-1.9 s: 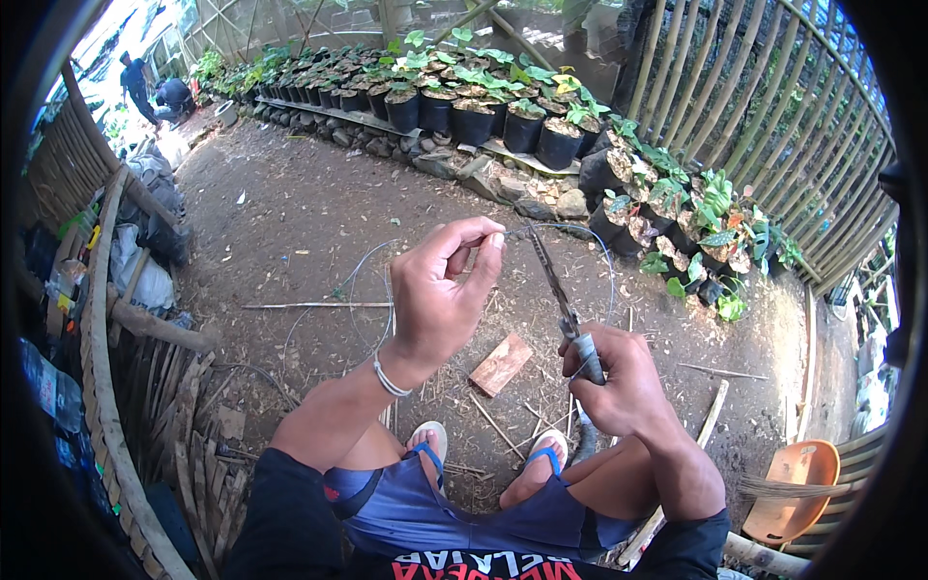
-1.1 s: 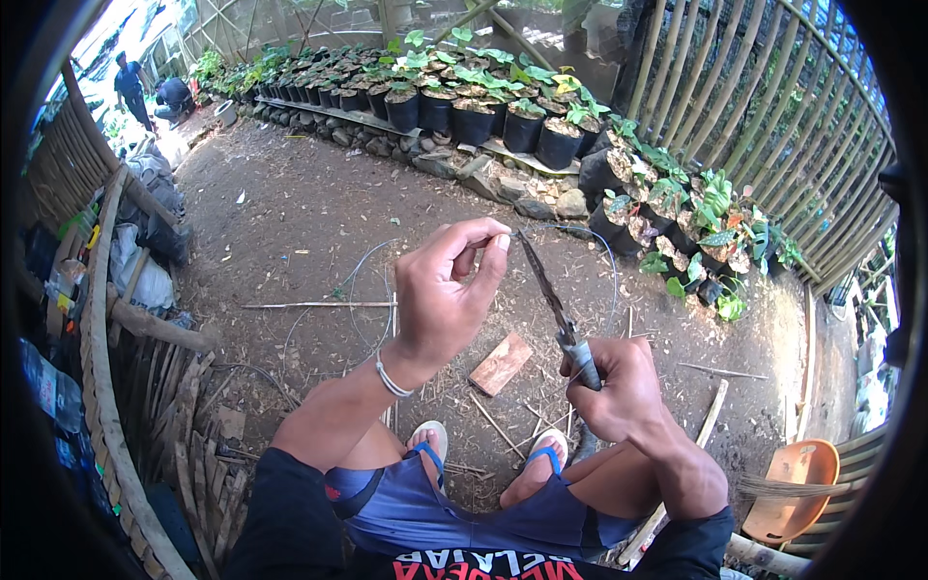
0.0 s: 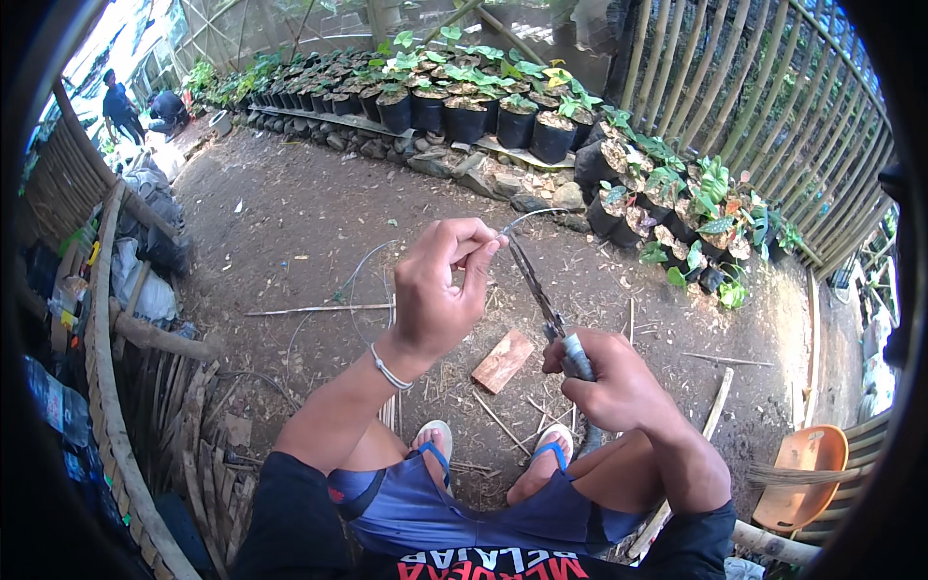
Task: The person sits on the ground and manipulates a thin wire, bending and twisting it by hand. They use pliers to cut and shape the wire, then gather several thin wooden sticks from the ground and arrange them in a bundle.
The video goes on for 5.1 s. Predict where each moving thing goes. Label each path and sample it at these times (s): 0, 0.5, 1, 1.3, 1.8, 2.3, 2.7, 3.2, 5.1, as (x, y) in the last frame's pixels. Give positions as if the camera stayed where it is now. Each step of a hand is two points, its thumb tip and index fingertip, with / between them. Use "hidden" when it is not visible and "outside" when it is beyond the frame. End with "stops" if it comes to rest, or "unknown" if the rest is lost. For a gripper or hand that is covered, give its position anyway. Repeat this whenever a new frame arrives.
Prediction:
grey-handled metal cutters: (555, 322) (560, 324) (561, 324) (568, 325) (578, 290) (550, 292) (556, 281) (617, 343) (649, 537)
short thin wire: (558, 210) (561, 210) (557, 219) (453, 176) hidden hidden hidden hidden hidden
flat wooden block: (503, 361) (503, 361) (503, 361) (503, 361) (503, 361) (503, 361) (503, 361) (503, 361) (625, 558)
left hand: (493, 240)/(481, 230) (492, 243)/(481, 230) (495, 241)/(491, 229) (384, 189)/(388, 183) (310, 409)/(312, 408) (304, 493)/(303, 495) (308, 486)/(305, 490) (297, 483)/(300, 486) (552, 210)/(555, 218)
right hand: (571, 382)/(559, 367) (581, 379)/(586, 377) (588, 374)/(586, 372) (610, 369)/(585, 348) (629, 349)/(602, 322) (608, 343)/(584, 315) (597, 328)/(581, 301) (607, 361)/(619, 340) (627, 549)/(645, 557)

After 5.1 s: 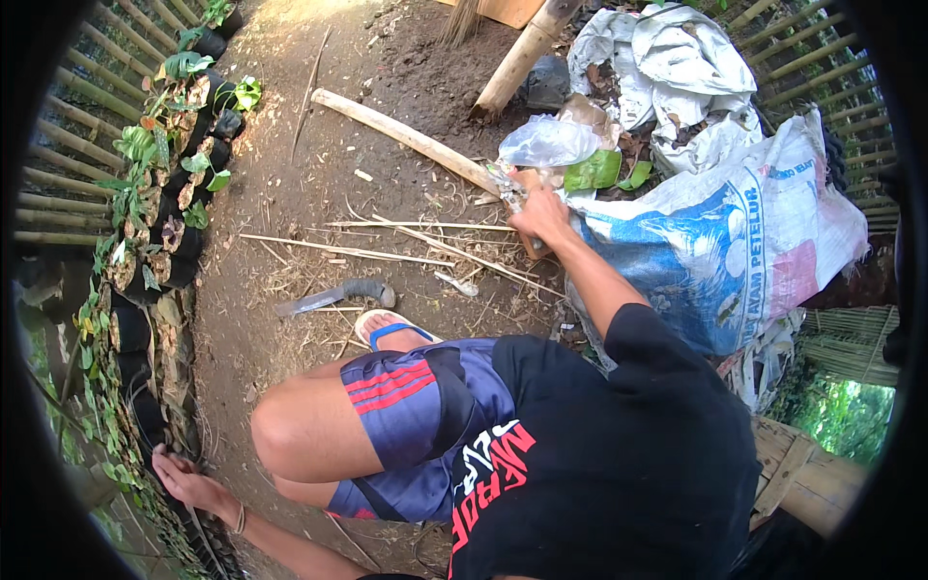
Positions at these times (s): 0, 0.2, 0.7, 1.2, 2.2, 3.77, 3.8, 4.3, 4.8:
grey-handled metal cutters: (508, 190) (518, 178) (526, 195) (526, 195) hidden hidden hidden hidden hidden
short thin wire: hidden (124, 354) (208, 242) (288, 240) hidden hidden hidden hidden hidden
flat wooden block: (531, 225) (518, 207) (517, 194) (517, 194) hidden hidden hidden hidden hidden
long pale bamboo stick: hidden hidden hidden hidden hidden (335, 533) (353, 543) hidden hidden
left hand: (154, 455)/(159, 442) (140, 420)/(147, 405) (184, 292)/(202, 303) (260, 260)/(266, 288) (264, 379)/(260, 360) (340, 533)/(332, 528) (365, 547)/(357, 544) (571, 570)/outside (360, 476)/(356, 487)
right hand: (519, 220)/(539, 187) (513, 203)/(545, 177) (414, 227)/(429, 146) (330, 222)/(299, 202) (480, 196)/(491, 169) (230, 356)/(209, 356) (231, 356)/(215, 353) (305, 328)/(297, 325) (357, 342)/(348, 337)

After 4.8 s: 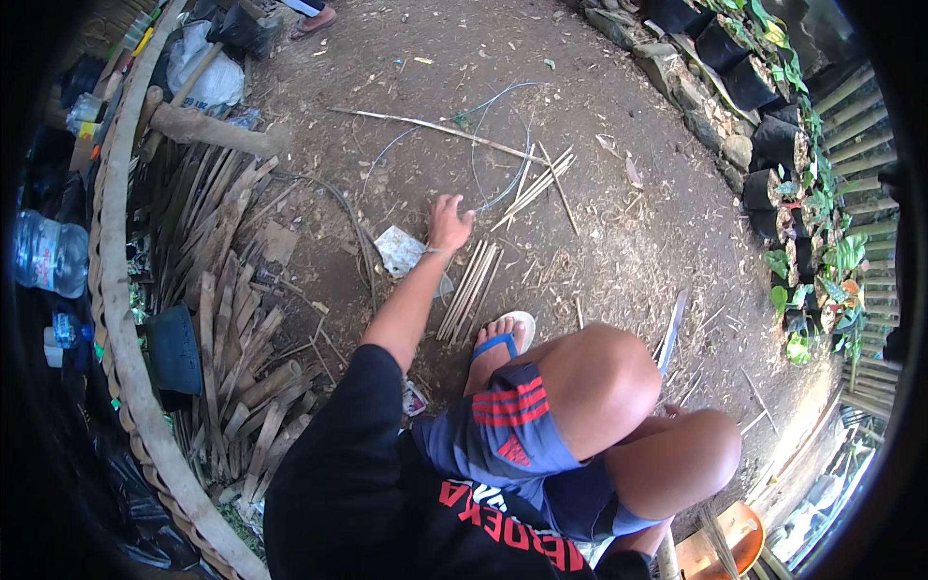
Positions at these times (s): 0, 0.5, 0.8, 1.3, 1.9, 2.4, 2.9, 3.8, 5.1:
long looped thin wire: (476, 142) (482, 134) (499, 131) (475, 120) (450, 121) (319, 169) (293, 371) (277, 245) hidden
left hand: (471, 217)/(458, 197) (487, 189)/(477, 179) (492, 189)/(492, 185) (437, 137)/(435, 134) (392, 157)/(391, 160) (309, 200)/(312, 224) (258, 374)/(275, 397) (263, 303)/(267, 296) (731, 502)/(748, 491)
right hand: (636, 410)/(642, 399) (576, 418)/(581, 407) (560, 413)/(564, 403) (541, 415)/(545, 403) (538, 418)/(541, 407) (574, 448)/(578, 436) (641, 465)/(646, 456) (638, 428)/(644, 417) (744, 550)/(738, 542)

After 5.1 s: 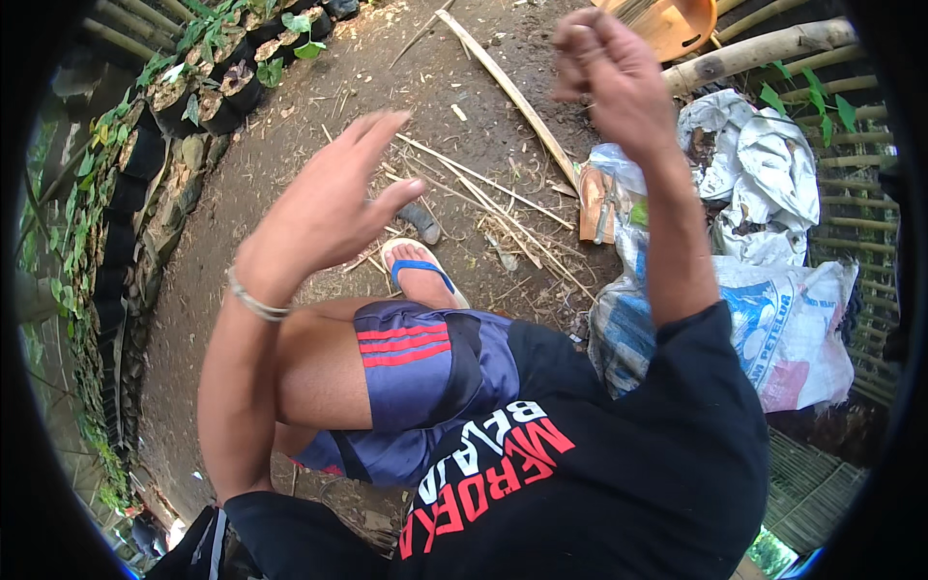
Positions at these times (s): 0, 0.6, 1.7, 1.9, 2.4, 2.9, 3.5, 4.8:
long thin bamboo strip: (268, 407) (268, 407) (312, 435) (319, 456) (403, 541) hidden hidden hidden
left hand: (412, 167)/(409, 119) (253, 409)/(252, 404) (309, 426)/(300, 416) (314, 447)/(305, 438) (405, 552)/(387, 545) (446, 552)/(435, 557) (271, 349)/(264, 374) (271, 337)/(264, 345)
right hand: (569, 31)/(553, 52) (664, 204)/(668, 202) (398, 296)/(392, 286) (391, 287)/(389, 281) (366, 287)/(368, 280) (318, 287)/(321, 289) (348, 317)/(344, 311) (363, 306)/(361, 300)

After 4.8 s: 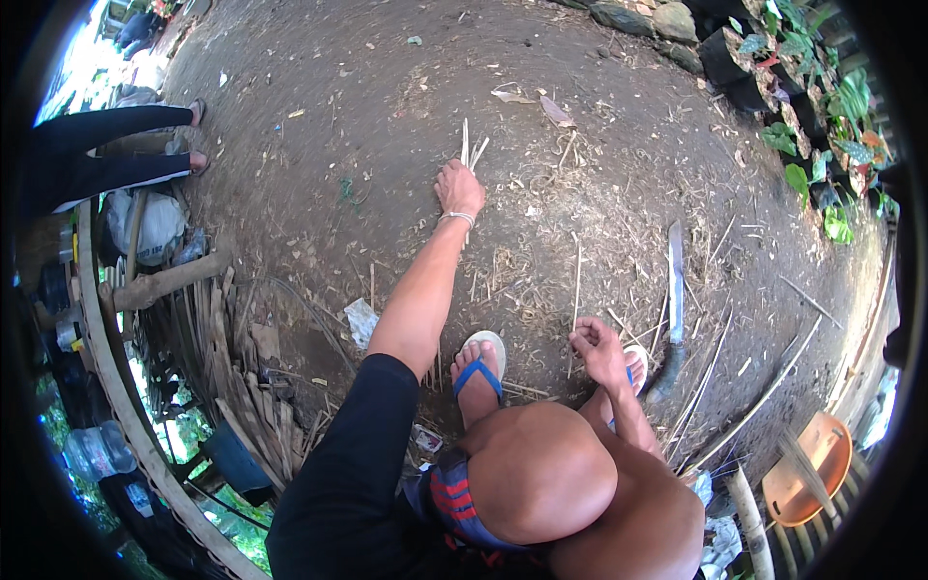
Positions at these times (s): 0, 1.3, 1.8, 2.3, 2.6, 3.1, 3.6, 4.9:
bunch of thin wooden sticks: (467, 177) (568, 297) (585, 301) (588, 309) (590, 310) (588, 304) (573, 306) (584, 312)
left hand: (472, 180)/(456, 169) (578, 276)/(581, 272) (586, 285)/(589, 280) (589, 288)/(591, 283) (591, 288)/(594, 283) (589, 293)/(591, 283) (587, 299)/(588, 300) (362, 277)/(349, 268)
right hand: (571, 336)/(574, 326) (586, 314)/(586, 308) (594, 318)/(587, 316) (593, 318)/(597, 313) (587, 321)/(591, 310) (579, 321)/(582, 310) (560, 333)/(570, 309) (574, 330)/(583, 328)

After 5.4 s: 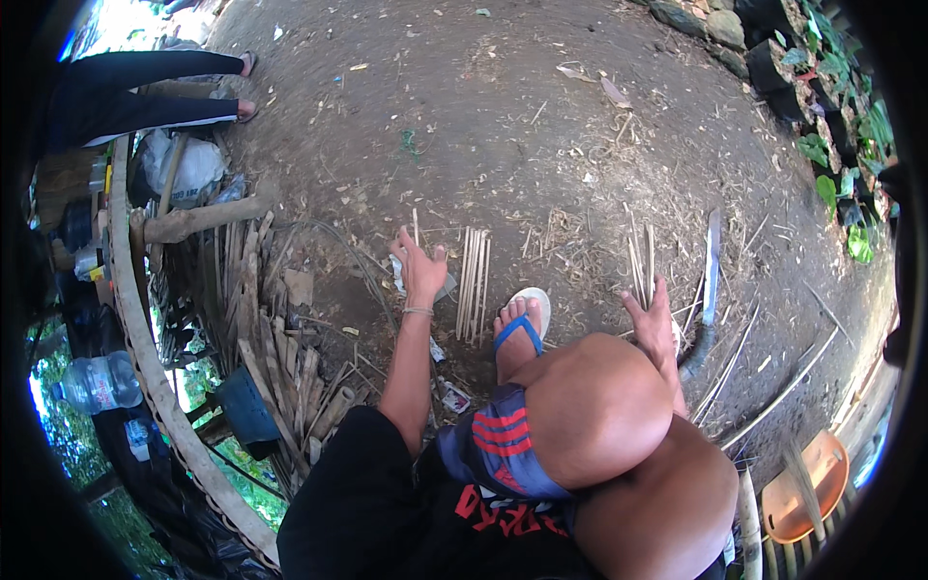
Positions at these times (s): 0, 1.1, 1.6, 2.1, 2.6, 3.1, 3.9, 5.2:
bunch of thin wooden sticks: (644, 283) (635, 284) (652, 290) (615, 257) (614, 259) (537, 218) (382, 275) (379, 339)
bunch of thin wooden sticks: (473, 284) (474, 279) (483, 253) (606, 273) (628, 279) (557, 236) (365, 297) (368, 347)
machete: (710, 294) (710, 294) (710, 294) (710, 294) (710, 294) (702, 295) (793, 295) (611, 135)
left hand: (440, 247)/(403, 229) (480, 277)/(466, 274) (483, 228)/(483, 227) (617, 242)/(605, 250) (621, 244)/(610, 254) (552, 179)/(543, 185) (387, 251)/(391, 256) (405, 351)/(393, 346)
right hand: (629, 291)/(649, 280) (624, 300)/(635, 286) (641, 281)/(641, 286) (610, 275)/(627, 250) (610, 279)/(638, 236) (692, 321)/(704, 313) (781, 345)/(798, 317) (623, 163)/(624, 133)

